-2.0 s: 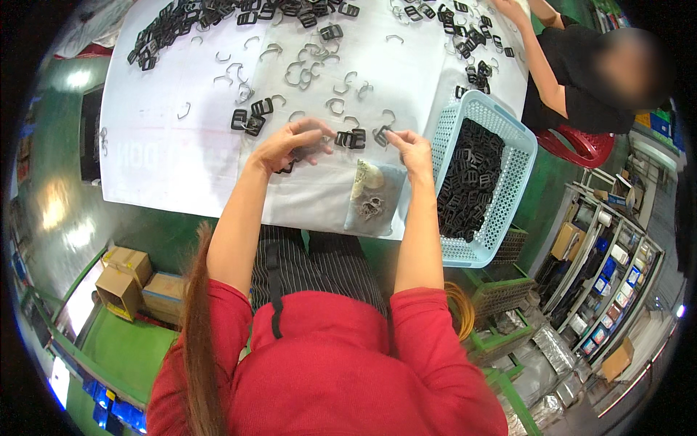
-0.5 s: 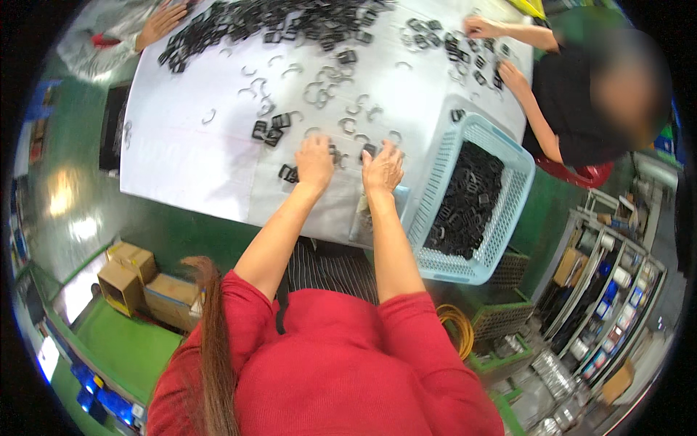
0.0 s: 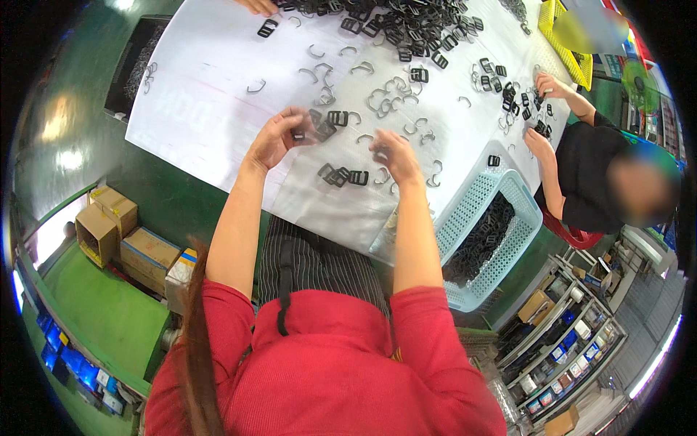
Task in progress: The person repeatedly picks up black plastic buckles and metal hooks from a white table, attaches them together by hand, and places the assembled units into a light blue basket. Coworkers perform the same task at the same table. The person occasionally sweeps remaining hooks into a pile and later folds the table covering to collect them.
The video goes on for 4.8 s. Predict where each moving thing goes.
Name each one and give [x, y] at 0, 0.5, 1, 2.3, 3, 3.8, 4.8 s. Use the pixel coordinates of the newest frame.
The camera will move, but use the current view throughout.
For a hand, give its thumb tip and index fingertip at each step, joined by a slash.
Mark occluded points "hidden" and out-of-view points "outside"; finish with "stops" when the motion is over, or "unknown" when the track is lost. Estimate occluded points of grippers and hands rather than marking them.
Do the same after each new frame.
bunch of black plastic buckles: [342, 175] [342, 175] [342, 175] [364, 179] [352, 176] [468, 225] hidden
pile of metal hooks: [390, 100] [390, 100] [390, 100] [390, 100] [390, 100] [390, 100] [282, 75]
black plastic buckle: [338, 118] [328, 120] [327, 106] hidden hidden hidden hidden
left hand: [300, 119]/[307, 118] [320, 119]/[312, 120] [301, 113]/[285, 103] [368, 164]/[362, 165] [336, 175]/[325, 166] [376, 188]/[397, 169] [330, 98]/[332, 75]
right hand: [376, 134]/[375, 137] [369, 128]/[373, 138] [327, 115]/[343, 103] [445, 202]/[445, 202] [367, 175]/[370, 165] [464, 222]/[464, 214] [437, 249]/[438, 245]

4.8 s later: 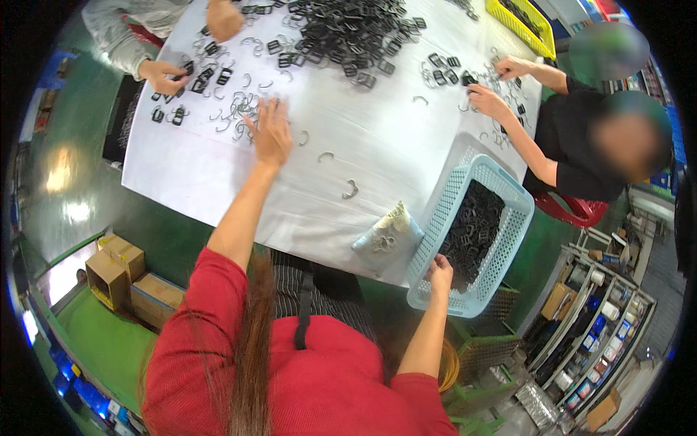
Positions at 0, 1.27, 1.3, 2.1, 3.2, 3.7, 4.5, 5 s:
pile of metal hooks: [242, 113] [195, 145] [190, 144] hidden hidden hidden hidden hidden
heap of black plastic buckles: hidden hidden hidden hidden [352, 47] [349, 65] [343, 78] [343, 123]
left hand: [292, 127]/[289, 105] [256, 152]/[260, 128] [242, 151]/[246, 127] [140, 138]/[138, 122] [348, 36]/[349, 26] [328, 51]/[336, 47] [314, 65]/[316, 60] [302, 141]/[309, 130]
right hand: [429, 257]/[429, 253] [433, 170]/[436, 162] [427, 166]/[429, 159] [358, 120]/[358, 115] [362, 44]/[379, 42] [365, 74]/[368, 73] [338, 90]/[336, 68] [393, 158]/[406, 144]

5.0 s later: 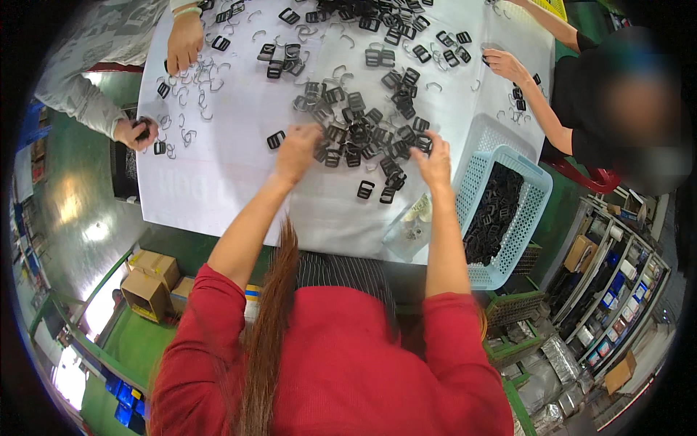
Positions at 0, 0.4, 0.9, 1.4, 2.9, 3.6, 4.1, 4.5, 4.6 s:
left hand: [318, 144]/[322, 133] [324, 146]/[324, 138] [366, 193]/[364, 187] [391, 100]/[377, 93] [355, 56]/[354, 57] [344, 54]/[346, 54] [387, 66]/[372, 54] [380, 85]/[369, 75] [415, 108]/[407, 100]
right hand: [412, 148]/[424, 132] [401, 169]/[408, 159] [396, 156]/[410, 155] [406, 133]/[424, 119] [427, 82]/[422, 91] [402, 77]/[403, 83] [391, 100]/[401, 96] [396, 129]/[408, 124] [414, 149]/[424, 147]

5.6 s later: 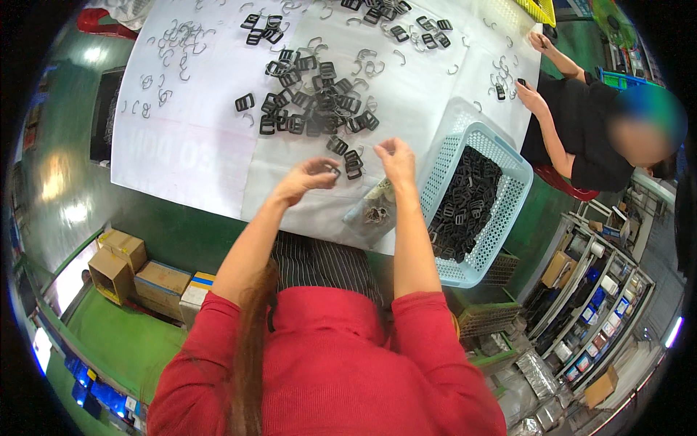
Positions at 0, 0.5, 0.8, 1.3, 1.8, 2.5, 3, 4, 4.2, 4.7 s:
handful of black plastic buckles: hidden [383, 158] [384, 151] [387, 140] [336, 151] [390, 161] [396, 172] [407, 193] [455, 234] hidden
left hand: [334, 174]/[335, 166] [334, 74]/[322, 67] [304, 65]/[304, 68] [315, 73]/[309, 65] [301, 61]/[300, 72] [318, 70]/[312, 80] [271, 111]/[263, 125] [302, 117]/[297, 114] [416, 179]/[411, 170] [313, 90]/[310, 74]
right hand: [371, 152]/[379, 149] [389, 140]/[386, 140] [370, 127]/[384, 130] [394, 127]/[395, 133] [356, 153]/[364, 155] [388, 142]/[389, 139] [363, 145]/[369, 145] [398, 192]/[400, 190] [453, 228]/[456, 225] [421, 150]/[426, 140]

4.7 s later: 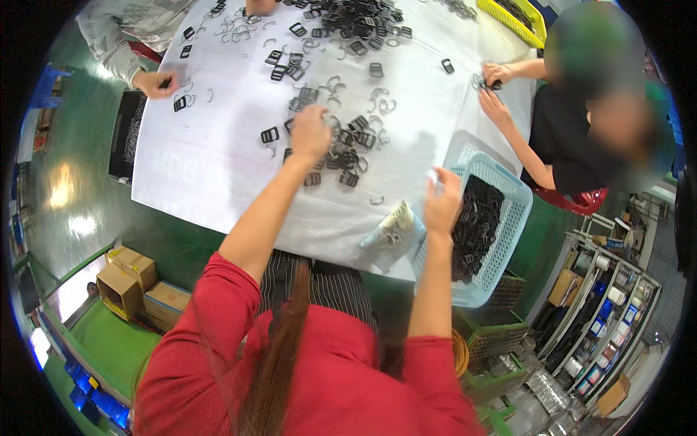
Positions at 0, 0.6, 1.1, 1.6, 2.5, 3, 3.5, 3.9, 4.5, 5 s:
black plastic buckle: [376, 70] [376, 70] [376, 70] [376, 70] [376, 70] [376, 70] [376, 70] [376, 70] [385, 72] [379, 98]
black plastic buckle: hidden hidden hidden hidden hidden [275, 138] [273, 134] [272, 136] [280, 146] [297, 148]
left hand: [334, 126]/[331, 111] [281, 110]/[282, 108] [262, 105]/[271, 112] [283, 124]/[285, 121] [295, 137]/[288, 130] [308, 150]/[301, 146] [263, 125]/[267, 124] [255, 128]/[257, 135] [284, 151]/[272, 146] [306, 155]/[301, 153]
right hand: [431, 182]/[435, 172] [324, 102]/[332, 101] [346, 112]/[347, 114] [339, 115]/[343, 121] [349, 123]/[348, 124] [328, 153]/[336, 146] [296, 160]/[310, 158] [333, 141]/[340, 144] [383, 78]/[398, 76] [369, 111]/[383, 108]

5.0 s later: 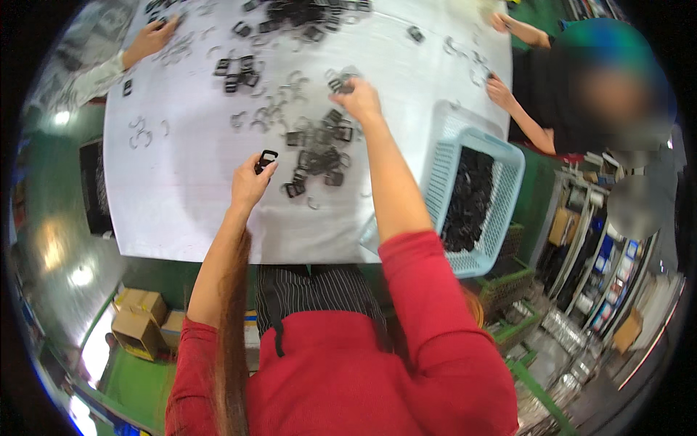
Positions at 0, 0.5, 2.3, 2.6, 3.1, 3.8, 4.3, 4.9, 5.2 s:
left hand: [278, 165]/[272, 163] [418, 160]/[411, 143] [303, 150]/[294, 136] [301, 145]/[296, 138] [285, 168]/[273, 170] [286, 163]/[281, 159] [276, 167]/[281, 164] [394, 160]/[385, 147] [313, 164]/[299, 152]
right hand: [333, 99]/[347, 92] [483, 196]/[492, 189] [376, 175]/[381, 162] [380, 169]/[377, 161] [311, 161]/[319, 154] [323, 145]/[333, 142] [334, 149]/[339, 151] [470, 197]/[478, 192] [338, 149]/[330, 146]

